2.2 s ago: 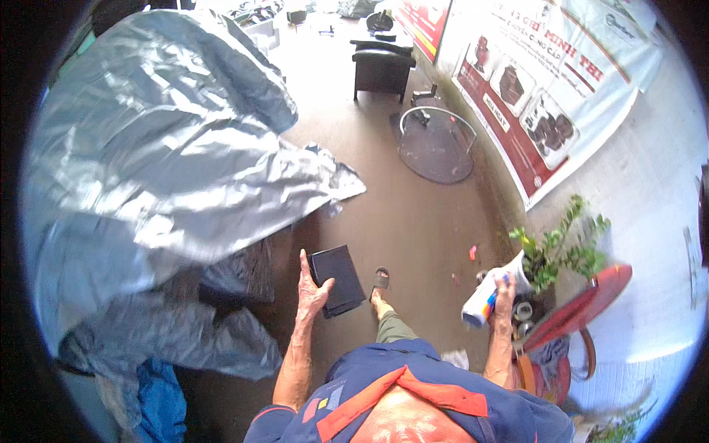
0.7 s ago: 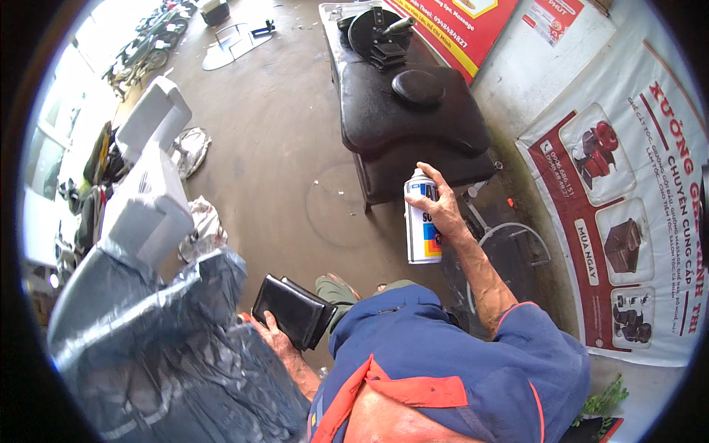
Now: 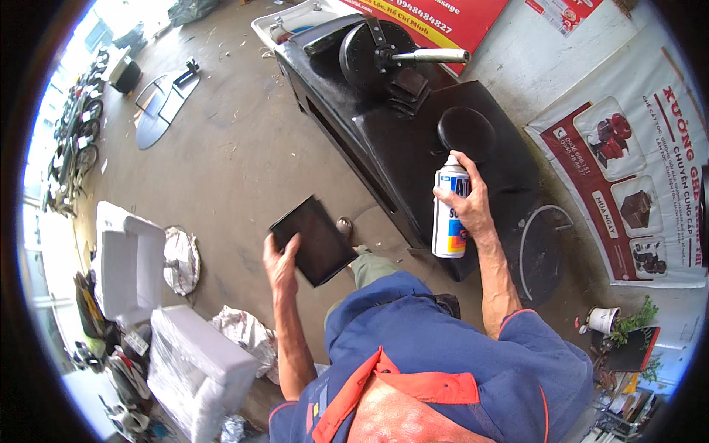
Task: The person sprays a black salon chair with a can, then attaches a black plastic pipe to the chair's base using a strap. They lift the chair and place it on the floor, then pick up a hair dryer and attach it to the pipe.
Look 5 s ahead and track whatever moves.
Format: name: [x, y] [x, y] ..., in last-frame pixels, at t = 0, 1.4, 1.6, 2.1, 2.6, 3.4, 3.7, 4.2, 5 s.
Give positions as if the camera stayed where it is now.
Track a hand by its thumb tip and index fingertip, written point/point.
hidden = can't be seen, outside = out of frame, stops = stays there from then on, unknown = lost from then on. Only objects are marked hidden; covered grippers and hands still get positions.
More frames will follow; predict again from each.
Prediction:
spray can: [450, 208] [365, 47] [350, 54] [354, 39] [337, 28] [366, 25] [375, 28] [375, 40] [358, 41]
black stool seat with backrest and metal post: [377, 53] [379, 71] [379, 68] [372, 73] [360, 32] [368, 75] [367, 62] [369, 53] [370, 44]
stack of black leather covers: [314, 240] [416, 164] stops
left hand: [297, 237]/[284, 230] [315, 51]/[324, 63] [319, 51]/[326, 60] [319, 57]/[317, 72] [375, 41]/[387, 31] [332, 41]/[327, 54] [331, 31]/[330, 43] [337, 19]/[339, 26] [344, 12]/[348, 17]
right hand: [438, 192]/[451, 157] [374, 36]/[412, 34] [363, 49]/[396, 37] [361, 35]/[392, 25] [341, 29]/[374, 20] [358, 18]/[377, 16] [370, 25]/[392, 19] [376, 40]/[408, 29] [360, 45]/[388, 31]

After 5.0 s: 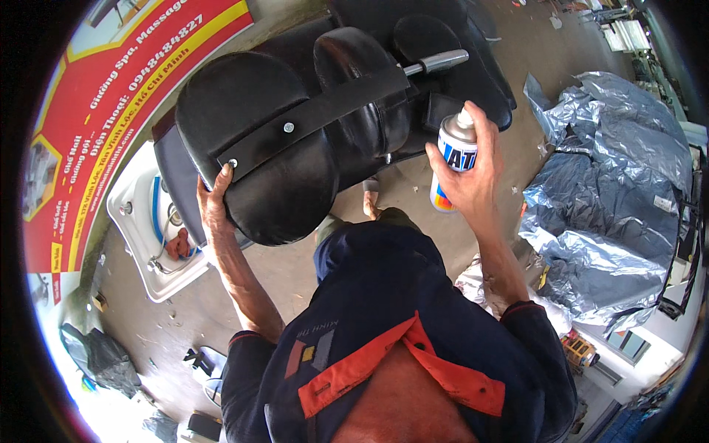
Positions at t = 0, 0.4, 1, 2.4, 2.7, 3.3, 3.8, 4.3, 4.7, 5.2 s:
spray can: [454, 158] [450, 162] [459, 137] [474, 112] [473, 112] [459, 126] [460, 125] [449, 125] [448, 122] [443, 99]
black stool seat with backrest and metal post: [310, 124] [306, 125] [307, 126] [299, 126] [299, 126] [295, 126] [276, 131] [265, 137] [259, 140] [267, 151]
left hand: [230, 164]/[218, 158] [226, 160]/[218, 154] [230, 197]/[222, 196] [218, 197]/[207, 200] [218, 198]/[206, 200] [213, 195]/[202, 199] [197, 210]/[194, 211] [193, 214]/[190, 216] [192, 220]/[188, 222] [198, 226]/[197, 223]
right hand: [432, 151]/[464, 108] [429, 154]/[462, 113] [438, 131]/[454, 84] [458, 124]/[461, 84] [456, 123]/[460, 81] [450, 138]/[452, 100] [440, 146]/[452, 98] [435, 147]/[445, 101] [434, 141]/[440, 96] [427, 115]/[426, 67]

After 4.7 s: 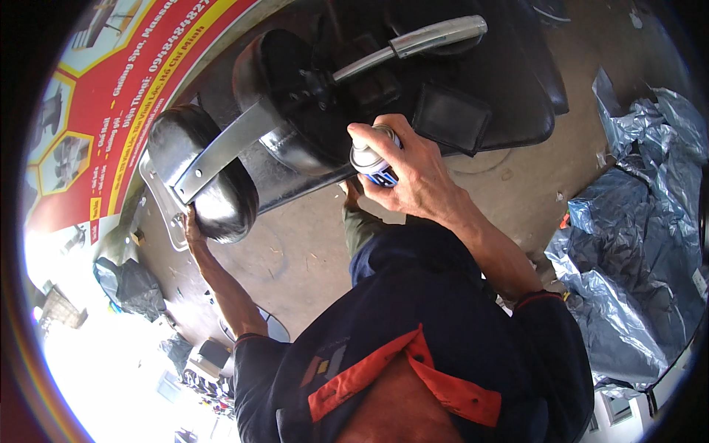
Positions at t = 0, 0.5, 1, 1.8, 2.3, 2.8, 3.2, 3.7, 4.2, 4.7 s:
spray can: [377, 156] [363, 129] [416, 139] [248, 223] [264, 231] [262, 223] [263, 220] [242, 215] [256, 184] [268, 185]
black stool seat with backrest and metal post: [255, 124] [263, 135] [274, 134] [260, 123] [264, 120] [260, 121] [258, 120] [258, 125] stops
left hand: [187, 204]/[190, 200] [193, 207]/[198, 200] [202, 204]/[202, 197] [188, 181]/[200, 174] [191, 178]/[203, 170] [189, 180]/[201, 171] [190, 182]/[201, 172] [194, 185]/[203, 174] [197, 186]/[204, 175] [200, 191]/[206, 177]
right hand: [364, 175]/[350, 125] [345, 147]/[321, 87] [393, 130]/[381, 78] [258, 228]/[193, 225] [274, 233]/[213, 222] [275, 235]/[217, 221] [274, 230]/[211, 213] [255, 226]/[194, 212] [272, 202]/[214, 176] [275, 195]/[218, 163]

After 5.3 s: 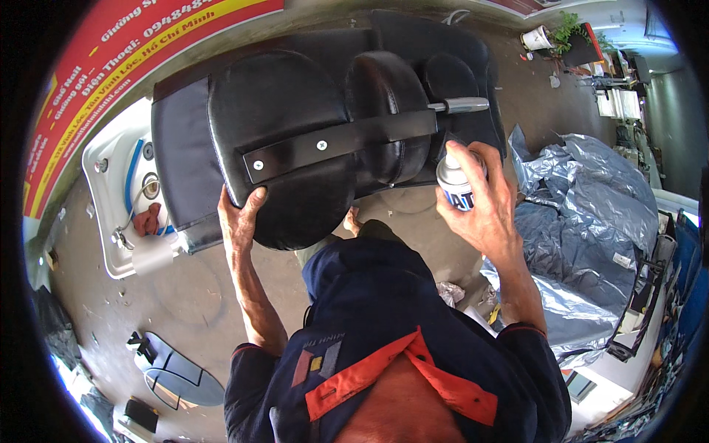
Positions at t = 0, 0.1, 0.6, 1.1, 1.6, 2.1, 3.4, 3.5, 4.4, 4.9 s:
spray can: [458, 181] [440, 180] [479, 203] [454, 221] [448, 222] [501, 140] [491, 140] stops
black stool seat with backrest and metal post: [332, 138] [333, 139] [325, 143] [293, 142] [296, 132] [282, 139] [290, 124] stops
stack of black leather covers: [461, 154] [461, 154] [461, 154] [461, 154] [461, 154] [461, 154] [456, 159] [456, 164] [465, 161] [442, 156]
left hand: [263, 188]/[243, 175] [264, 190]/[243, 176] [248, 192]/[227, 175] [210, 173]/[215, 174] [209, 174]/[204, 175] [197, 186]/[196, 189] [436, 164]/[418, 160] [444, 167]/[422, 160] [443, 158]/[419, 150] [416, 124]/[386, 122]
right hand: [447, 189]/[450, 146] [433, 189]/[431, 148] [459, 203]/[494, 159] [439, 224]/[467, 180] [437, 226]/[463, 186] [499, 134]/[519, 133] [460, 163]/[460, 164] [460, 167]/[459, 166] [469, 176]/[459, 171] [454, 175]/[469, 166]

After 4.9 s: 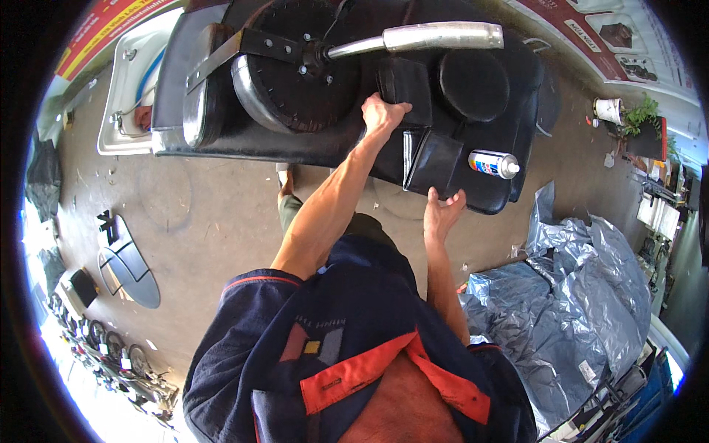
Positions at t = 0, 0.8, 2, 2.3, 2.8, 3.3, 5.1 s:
folded black leather cover: [405, 89] [232, 211] [94, 270] [107, 268] [102, 260] [105, 249] [117, 238]
black leather wrap sleeve: [408, 102] [294, 190] [95, 232] [115, 208] [83, 229] [97, 207] [108, 219]
left hand: [408, 108]/[377, 96] [256, 243]/[218, 203] [98, 279]/[100, 278] [106, 274]/[113, 277] [102, 268]/[107, 266] [106, 254]/[108, 259] [108, 226]/[109, 225]
right hand: [432, 186]/[456, 185] [285, 192]/[277, 185] [89, 233]/[94, 229] [110, 209]/[114, 207] [77, 230]/[78, 222] [90, 203]/[91, 200] [104, 220]/[104, 217]

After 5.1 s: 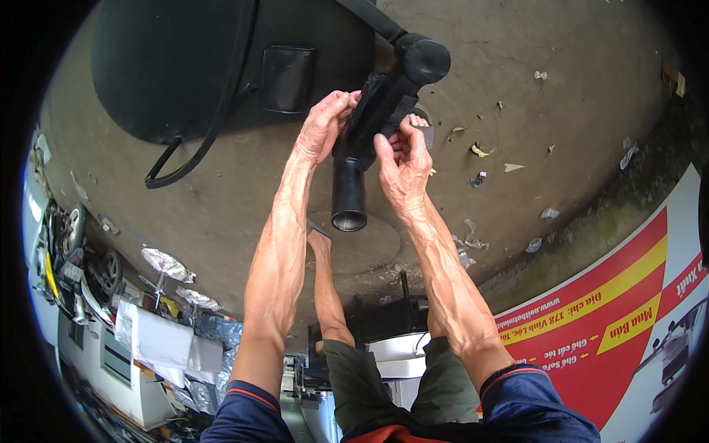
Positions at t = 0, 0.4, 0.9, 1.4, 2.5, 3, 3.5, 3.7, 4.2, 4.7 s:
black leather wrap sleeve: [377, 116] [376, 111] [375, 112] [380, 110] [382, 88] [390, 84] [370, 101] [372, 98] [369, 88] [372, 87]
left hand: [351, 99]/[352, 99] [352, 78]/[363, 75] [361, 96]/[360, 93] [371, 105]/[368, 87] [369, 93]/[375, 83] [378, 98]/[380, 89] [352, 112]/[364, 91] [339, 117]/[344, 104] [338, 111]/[344, 108] [345, 116]/[350, 114]
right hand: [383, 135]/[396, 129] [388, 120]/[396, 115] [385, 121]/[394, 100] [381, 116]/[393, 99] [373, 105]/[377, 88] [392, 95]/[392, 94] [392, 82]/[399, 92] [369, 116]/[382, 119] [354, 109]/[359, 115] [371, 87]/[357, 110]

